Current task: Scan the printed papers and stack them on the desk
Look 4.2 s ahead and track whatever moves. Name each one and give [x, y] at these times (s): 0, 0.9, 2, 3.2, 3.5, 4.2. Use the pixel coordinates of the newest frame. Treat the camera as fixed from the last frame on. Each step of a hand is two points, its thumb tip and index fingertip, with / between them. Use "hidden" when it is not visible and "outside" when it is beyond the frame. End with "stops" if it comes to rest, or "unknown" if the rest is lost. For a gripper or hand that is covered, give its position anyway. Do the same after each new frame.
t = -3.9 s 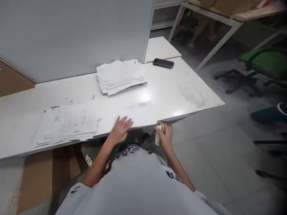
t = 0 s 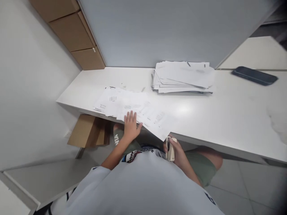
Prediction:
cream stapler: [170, 149] [196, 143] [183, 151] [173, 143] [173, 143] [179, 147]
printed papers with tables: [153, 119] [180, 122] [170, 118] [165, 117] [166, 116] [159, 82]
printed papers with oval stamp: [131, 105] [139, 106] stops
left hand: [141, 122]/[135, 112] [170, 133]/[181, 130] [172, 130]/[177, 121] [164, 128]/[172, 124] [165, 129]/[172, 125] [160, 85]/[169, 71]
right hand: [168, 138]/[166, 139] [187, 140]/[187, 136] [182, 135]/[178, 138] [176, 129]/[169, 134] [176, 129]/[169, 135] [178, 140]/[177, 138]

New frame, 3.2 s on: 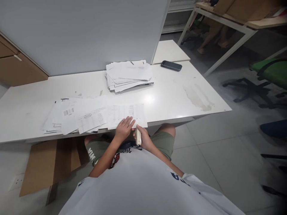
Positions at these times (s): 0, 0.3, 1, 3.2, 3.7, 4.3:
cream stapler: [139, 137] [139, 137] [145, 138] hidden hidden [167, 88]
printed papers with tables: [127, 116] [128, 115] [105, 88] [126, 71] stops
printed papers with oval stamp: [92, 118] [92, 118] [92, 118] hidden hidden [117, 111]
left hand: [130, 127]/[135, 120] [131, 127]/[135, 121] [105, 92]/[105, 78] unknown
right hand: [137, 124]/[134, 130] [137, 124]/[134, 131] [142, 132]/[142, 130] [166, 63]/[167, 60] [164, 64]/[165, 63] [159, 80]/[159, 82]

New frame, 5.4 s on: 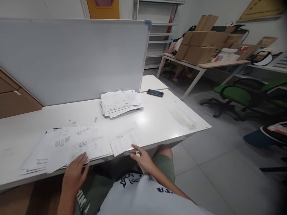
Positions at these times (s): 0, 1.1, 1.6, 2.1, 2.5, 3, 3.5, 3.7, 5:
cream stapler: [141, 162] [142, 162] [153, 171] [155, 172] [155, 169] [167, 182] [161, 159] [157, 148] [159, 156]
printed papers with oval stamp: [124, 141] [131, 139] [135, 149] [138, 152] [133, 150] [140, 155] [140, 143] [134, 146] [138, 136]
left hand: [88, 162]/[88, 154] [136, 145]/[137, 140] [119, 158]/[128, 152] [122, 160]/[129, 157] [115, 156]/[120, 152] [120, 165]/[127, 158] [113, 158]/[105, 142] [119, 150]/[109, 134] [125, 138]/[124, 135]
right hand: [130, 155]/[130, 145] [135, 161]/[134, 154] [143, 156]/[141, 161] [151, 154]/[148, 159] [148, 156]/[149, 158] [158, 167]/[155, 167] [154, 152]/[156, 151] [152, 146]/[151, 145] [160, 141]/[159, 138]

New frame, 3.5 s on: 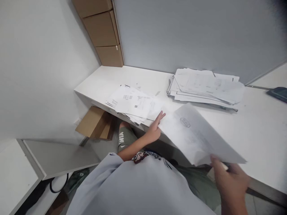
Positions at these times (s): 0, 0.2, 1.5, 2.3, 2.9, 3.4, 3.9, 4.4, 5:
cream stapler: [216, 171] [225, 159] [217, 166] [179, 138] [184, 138] [185, 136] [186, 140] [203, 174] [197, 170]
printed papers with oval stamp: [200, 136] [190, 134] [203, 129] [196, 112] [196, 118] [197, 121] [200, 114] [215, 76] [207, 80]
printed papers with QR code: [138, 104] [138, 104] [138, 104] [138, 104] [138, 104] [138, 104] [138, 104] [138, 104] [144, 109]
left hand: [159, 127]/[161, 111] [169, 126]/[168, 106] [182, 120]/[181, 117] [179, 119]/[178, 116] [180, 119]/[178, 117] [182, 121]/[178, 123] [181, 116]/[176, 117] [192, 77]/[189, 77] [149, 129]/[151, 121]
right hand: [211, 158]/[213, 159] [218, 152]/[215, 150] [239, 157]/[237, 152] [182, 130]/[175, 129] [188, 129]/[179, 132] [190, 129]/[179, 132] [191, 136]/[182, 131] [212, 174]/[200, 163] [202, 165]/[193, 160]

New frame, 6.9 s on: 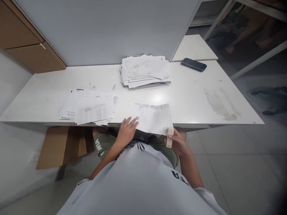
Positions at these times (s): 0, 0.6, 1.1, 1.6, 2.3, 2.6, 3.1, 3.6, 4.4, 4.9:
cream stapler: [170, 137] [173, 135] [164, 131] [169, 133] [160, 125] [159, 123] [164, 118] [162, 116] [155, 130] [144, 137]
printed papers with QR code: [153, 118] [153, 117] [158, 105] [158, 114] [146, 108] [145, 110] [142, 114] [142, 107] [140, 101] [147, 109]
left hand: [135, 129]/[139, 123] [136, 131]/[143, 121] [137, 102]/[134, 88] [134, 110]/[134, 102] [127, 112]/[126, 107] [127, 110]/[126, 108] [126, 110]/[125, 108] [126, 109]/[124, 104] [131, 107]/[130, 105] [138, 115]/[137, 115]
right hand: [169, 136]/[166, 129] [169, 136]/[166, 126] [164, 132]/[156, 123] [164, 131]/[162, 124] [154, 126]/[157, 118] [155, 124]/[157, 119] [158, 120]/[162, 112] [156, 117]/[160, 109] [151, 125]/[150, 122] [139, 129]/[136, 130]

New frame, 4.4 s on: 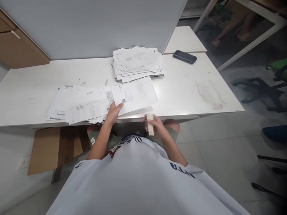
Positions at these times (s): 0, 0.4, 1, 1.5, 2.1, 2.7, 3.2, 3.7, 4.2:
cream stapler: [150, 124] [140, 132] [141, 134] [154, 130] [166, 135] [171, 134] [172, 134] [165, 138] [163, 138]
printed papers with QR code: [135, 96] [142, 104] [149, 109] [151, 57] [138, 59] [141, 56] [139, 60] stops
printed sheet with stamp and table: [86, 108] [86, 108] [86, 108] [86, 108] [86, 108] [86, 108] [86, 108] [87, 115] [88, 109]
left hand: [125, 103]/[125, 100] [133, 111]/[132, 110] [139, 114]/[138, 117] [134, 66]/[134, 65] [141, 76]/[142, 63] [147, 66]/[150, 61] [158, 75]/[161, 68] [104, 126]/[100, 113] [102, 121]/[103, 109]
right hand: [147, 119]/[146, 116] [135, 124]/[132, 126] [139, 123]/[135, 128] [154, 122]/[149, 123] [169, 127]/[164, 128] [173, 127]/[167, 128] [177, 126]/[169, 127] [167, 131]/[159, 133] [163, 131]/[157, 133]

